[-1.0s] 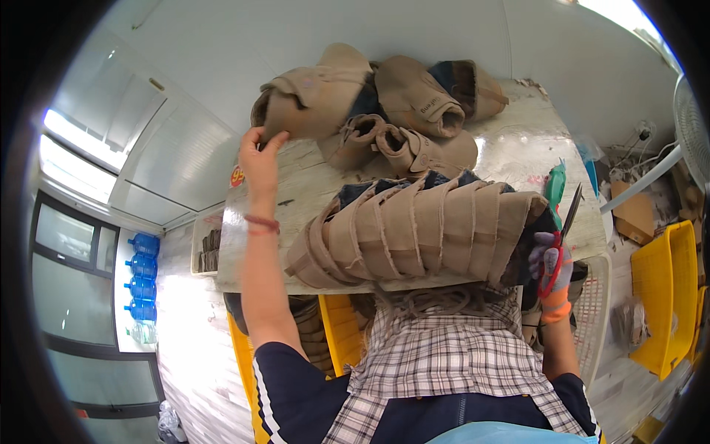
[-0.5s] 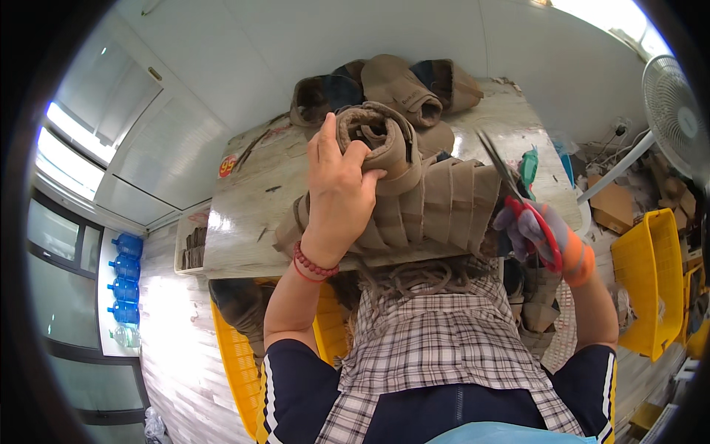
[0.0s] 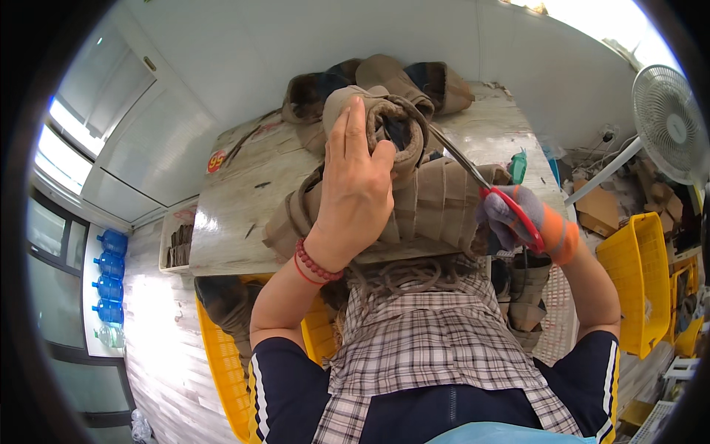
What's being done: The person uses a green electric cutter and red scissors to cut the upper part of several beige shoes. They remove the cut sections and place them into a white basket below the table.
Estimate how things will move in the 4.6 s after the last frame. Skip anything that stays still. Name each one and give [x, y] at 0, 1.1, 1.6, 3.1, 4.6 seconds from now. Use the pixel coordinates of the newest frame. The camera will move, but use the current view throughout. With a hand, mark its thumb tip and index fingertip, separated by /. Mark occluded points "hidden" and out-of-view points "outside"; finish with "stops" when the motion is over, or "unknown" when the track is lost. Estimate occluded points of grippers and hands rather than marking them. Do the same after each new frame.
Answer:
red-handled scissors: [486, 189] [526, 201] [519, 192] [500, 195] [406, 194]
beige shoe upper: [377, 131] [519, 224] [508, 216] [508, 196] [508, 196]
beige shoe upper: [311, 138] [311, 138] [311, 138] [365, 174] [370, 187]
left hand: [382, 169]/[381, 155] [480, 198]/[476, 157] [478, 193]/[475, 164] [291, 182]/[307, 169] [325, 207]/[338, 196]
right hand: [486, 199]/[488, 220] [497, 210]/[507, 196] [488, 201]/[489, 185] [498, 216]/[513, 193] [422, 213]/[432, 205]

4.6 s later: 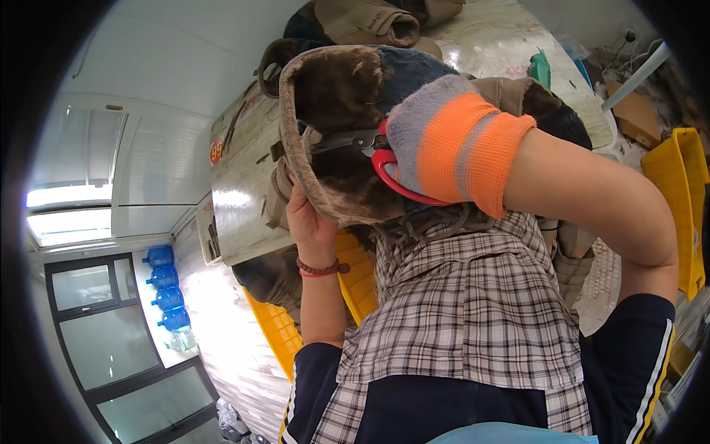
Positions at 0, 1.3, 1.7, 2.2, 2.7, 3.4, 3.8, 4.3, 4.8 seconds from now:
red-handled scissors: [372, 143] [415, 66] [375, 119] [456, 146] [434, 153] [647, 176] [571, 172] [568, 190] [541, 113]
beige shoe upper: [349, 133] [330, 142] [353, 146] [391, 128] [386, 132] [587, 153] [557, 161] [545, 169] [531, 124]
left hand: [294, 181]/[301, 164] [292, 179]/[305, 159] [288, 183]/[303, 162] [313, 163]/[335, 143] [316, 172]/[335, 153] [518, 138]/[528, 106] [494, 198]/[492, 172] [483, 154]/[479, 149] [459, 92]/[443, 73]
right hand: [398, 165]/[417, 146] [380, 153]/[374, 137] [417, 131]/[424, 108] [475, 180]/[498, 138] [445, 181]/[476, 153] [590, 176]/[598, 147] [538, 176]/[552, 153] [526, 191]/[536, 158] [505, 129]/[505, 111]

